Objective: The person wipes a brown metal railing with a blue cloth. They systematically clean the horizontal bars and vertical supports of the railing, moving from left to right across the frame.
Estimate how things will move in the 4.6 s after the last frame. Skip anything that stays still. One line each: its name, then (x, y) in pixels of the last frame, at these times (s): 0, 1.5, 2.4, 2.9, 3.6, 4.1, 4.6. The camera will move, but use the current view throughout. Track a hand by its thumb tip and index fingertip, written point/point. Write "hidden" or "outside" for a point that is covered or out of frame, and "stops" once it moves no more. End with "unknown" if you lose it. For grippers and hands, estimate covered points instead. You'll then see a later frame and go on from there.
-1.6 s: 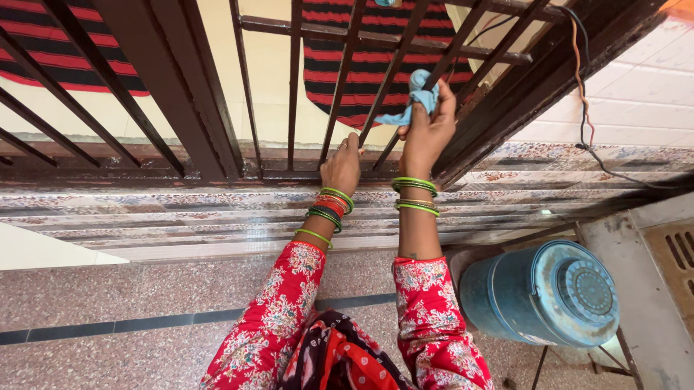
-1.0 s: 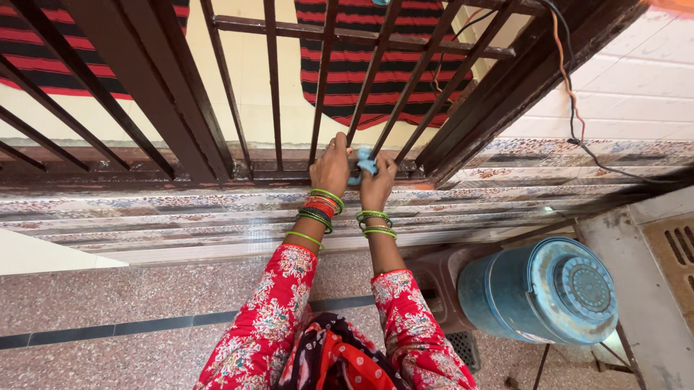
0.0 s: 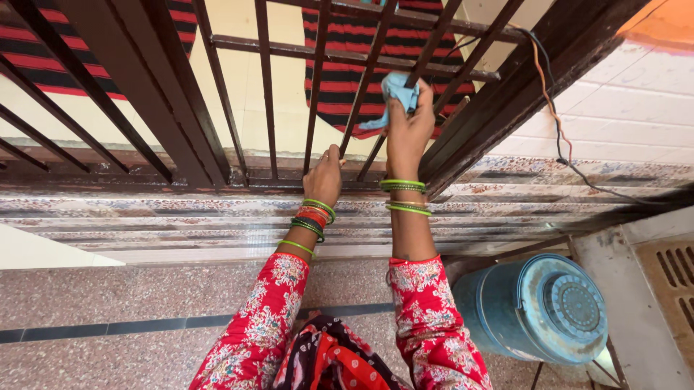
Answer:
light blue cloth: (397, 93) (387, 113) (358, 166) (363, 153) (370, 134) (361, 183) (362, 183)
right hand: (394, 101)/(408, 79) (384, 123)/(401, 98) (359, 173)/(365, 157) (364, 155)/(371, 142) (369, 140)/(382, 132) (359, 190)/(369, 185) (356, 193)/(358, 189)

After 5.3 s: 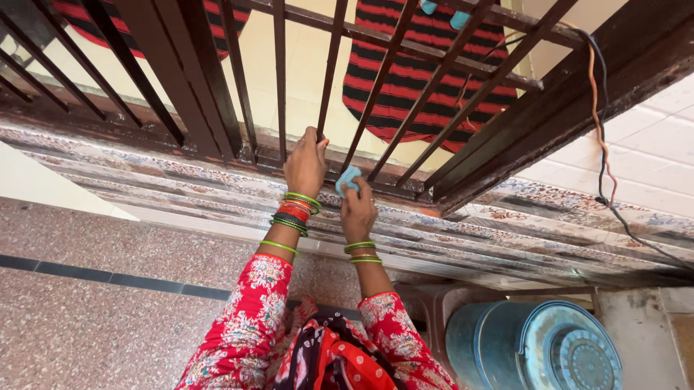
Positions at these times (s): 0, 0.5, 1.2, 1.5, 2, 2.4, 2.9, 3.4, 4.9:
light blue cloth: (348, 180) (340, 162) (370, 87) (346, 151) (363, 180) (379, 183) (383, 159) (419, 96) (397, 102)
left hand: (327, 137)/(314, 138) (325, 139)/(311, 137) (325, 140)/(314, 137) (324, 142)/(315, 137) (328, 142)/(315, 140) (325, 143)/(312, 143) (325, 148)/(310, 146) (318, 146)/(305, 143) (306, 150)/(293, 145)
right hand: (347, 193)/(346, 184) (343, 162)/(349, 151) (371, 91)/(386, 64) (344, 157)/(355, 137) (370, 198)/(370, 182) (377, 190)/(386, 183) (385, 161)/(396, 157) (428, 99)/(442, 82) (402, 115)/(413, 108)

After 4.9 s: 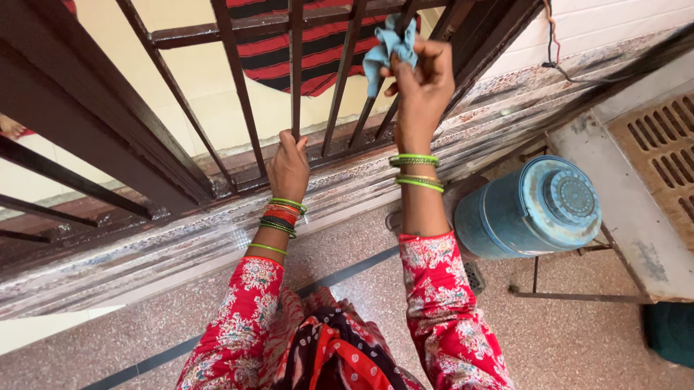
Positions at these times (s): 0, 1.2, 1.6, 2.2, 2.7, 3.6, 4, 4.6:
light blue cloth: (390, 49) (384, 136) (376, 131) (421, 32) (379, 134) (424, 60) (392, 127) (392, 139)
left hand: (305, 138)/(291, 140) (299, 128)/(288, 136) stops
right hand: (400, 57)/(408, 47) (391, 145)/(394, 136) (379, 131)/(387, 127) (435, 34)/(449, 3) (389, 132)/(385, 122) (416, 78)/(412, 70) (394, 143)/(390, 132) (399, 132)/(402, 122)

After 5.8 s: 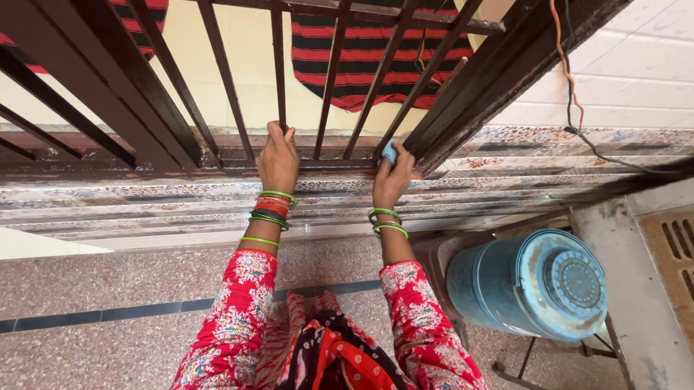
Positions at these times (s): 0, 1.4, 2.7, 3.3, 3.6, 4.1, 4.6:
light blue cloth: (389, 152) (363, 171) (284, 170) (355, 169) (343, 170) (264, 170) (329, 170)
left hand: (292, 128)/(278, 132) (263, 160)/(259, 157) (221, 149)/(208, 141) (223, 150)/(214, 144) (224, 151)/(211, 143) (221, 149)/(209, 141) (215, 153)/(203, 145)
right hand: (388, 158)/(395, 144) (362, 182)/(363, 180) (278, 179)/(278, 163) (336, 170)/(353, 161) (317, 173)/(336, 167) (240, 186)/(253, 163) (303, 175)/(322, 165)

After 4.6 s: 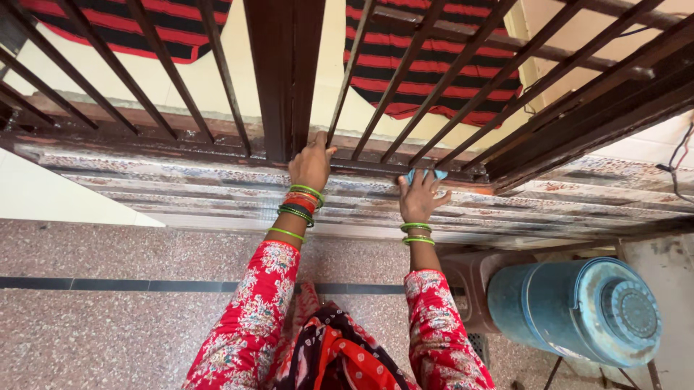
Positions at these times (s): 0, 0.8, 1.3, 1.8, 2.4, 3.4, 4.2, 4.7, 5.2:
light blue cloth: (425, 175) (333, 160) (339, 164) (319, 156) (382, 168) (401, 163) (390, 162) (458, 162) (448, 164)
left hand: (335, 148)/(322, 139) (308, 118)/(254, 83) (305, 115)/(248, 70) (305, 114)/(247, 72) (309, 118)/(249, 78) (355, 158)/(349, 137) stops
right hand: (400, 178)/(417, 169) (322, 163)/(333, 144) (342, 168)/(338, 154) (319, 164)/(321, 150) (378, 174)/(386, 163) (386, 174)/(390, 154) (391, 168)/(397, 154) (454, 178)/(471, 163) (447, 177)/(456, 168)

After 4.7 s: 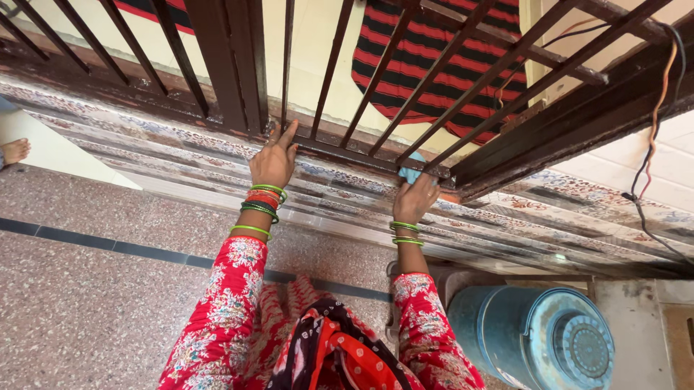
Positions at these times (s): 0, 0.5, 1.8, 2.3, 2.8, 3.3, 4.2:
light blue cloth: (412, 167) (401, 167) (355, 154) (435, 185) (358, 151) (348, 154) (331, 159)
left hand: (295, 146)/(296, 118) (297, 146)/(294, 118) (274, 160)/(289, 114) stops
right hand: (406, 182)/(425, 170) (397, 180)/(409, 172) (333, 169)/(340, 149) (402, 194)/(421, 175) (350, 183)/(353, 154) (414, 193)/(420, 171) (301, 182)/(316, 145)

